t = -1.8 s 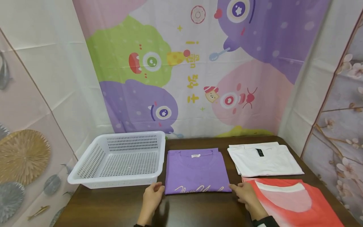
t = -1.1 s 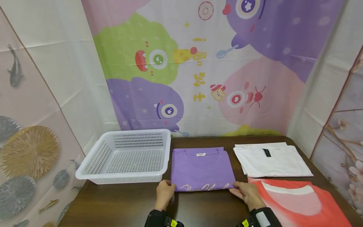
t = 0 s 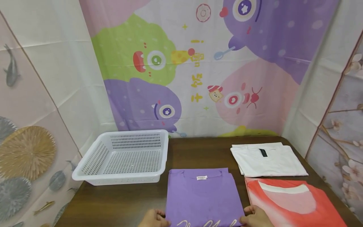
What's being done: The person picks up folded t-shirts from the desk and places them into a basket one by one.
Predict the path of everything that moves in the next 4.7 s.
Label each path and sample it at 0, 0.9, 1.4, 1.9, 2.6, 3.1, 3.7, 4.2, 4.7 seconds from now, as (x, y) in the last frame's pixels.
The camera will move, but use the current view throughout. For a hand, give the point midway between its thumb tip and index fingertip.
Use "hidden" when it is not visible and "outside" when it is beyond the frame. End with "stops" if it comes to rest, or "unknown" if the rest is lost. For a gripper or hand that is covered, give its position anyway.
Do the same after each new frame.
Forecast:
purple folded t-shirt: (204, 199) (204, 199) (203, 201) (202, 200) (202, 199) (203, 197) (203, 196) (199, 195) (183, 188)
left hand: (167, 214) (167, 189) (166, 191) (169, 185) (172, 182) (172, 179) (169, 182) (163, 183) (147, 175)
right hand: (237, 209) (229, 193) (228, 194) (226, 184) (222, 183) (223, 179) (225, 178) (222, 179) (208, 170)

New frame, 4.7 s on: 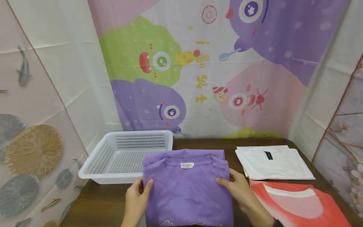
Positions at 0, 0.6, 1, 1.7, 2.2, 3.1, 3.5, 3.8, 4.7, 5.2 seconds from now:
purple folded t-shirt: (188, 189) (171, 173) (154, 161) (132, 144) (126, 141) (124, 154) (125, 157) (124, 158) (137, 156) (138, 156)
left hand: (152, 175) (135, 161) (118, 149) (95, 134) (91, 133) (92, 151) (94, 156) (95, 160) (112, 152) (112, 150)
right hand: (213, 171) (198, 157) (185, 147) (166, 135) (160, 133) (155, 150) (155, 153) (155, 155) (171, 150) (177, 155)

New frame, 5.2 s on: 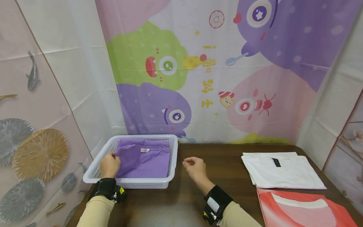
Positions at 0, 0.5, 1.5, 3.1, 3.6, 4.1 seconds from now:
left hand: (117, 154) (120, 158) (150, 172) unknown
right hand: (182, 160) (186, 164) (200, 170) (204, 177) (203, 180) (204, 183)

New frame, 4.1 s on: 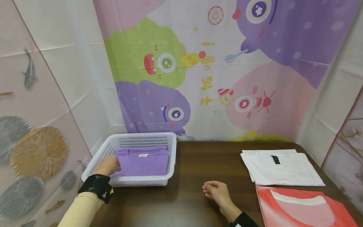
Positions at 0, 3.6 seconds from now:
red and white folded t-shirt: (305, 211) (310, 220)
left hand: (126, 165) outside

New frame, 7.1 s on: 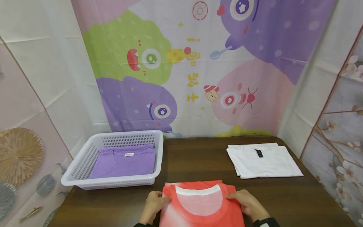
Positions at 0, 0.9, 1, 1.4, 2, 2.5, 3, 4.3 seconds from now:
red and white folded t-shirt: (201, 210) (200, 210) (200, 210) (201, 208) (199, 204) (192, 201) (179, 197) (131, 176)
left hand: (168, 195) (168, 191) (169, 190) (170, 189) (165, 188) (157, 187) (142, 185) (92, 167)
right hand: (221, 193) (219, 191) (219, 191) (219, 189) (218, 190) (213, 189) (204, 185) (164, 165)

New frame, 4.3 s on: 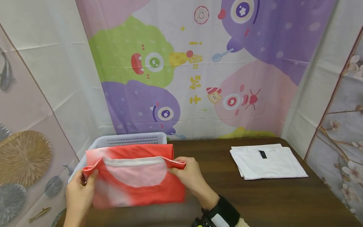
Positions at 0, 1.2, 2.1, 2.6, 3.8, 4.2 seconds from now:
red and white folded t-shirt: (136, 177) (115, 149) (114, 162) (115, 164) (126, 162) (131, 161)
left hand: (98, 168) (78, 141) (83, 158) (85, 162) (96, 159) (102, 155)
right hand: (168, 165) (148, 140) (146, 158) (145, 159) (161, 159) (173, 165)

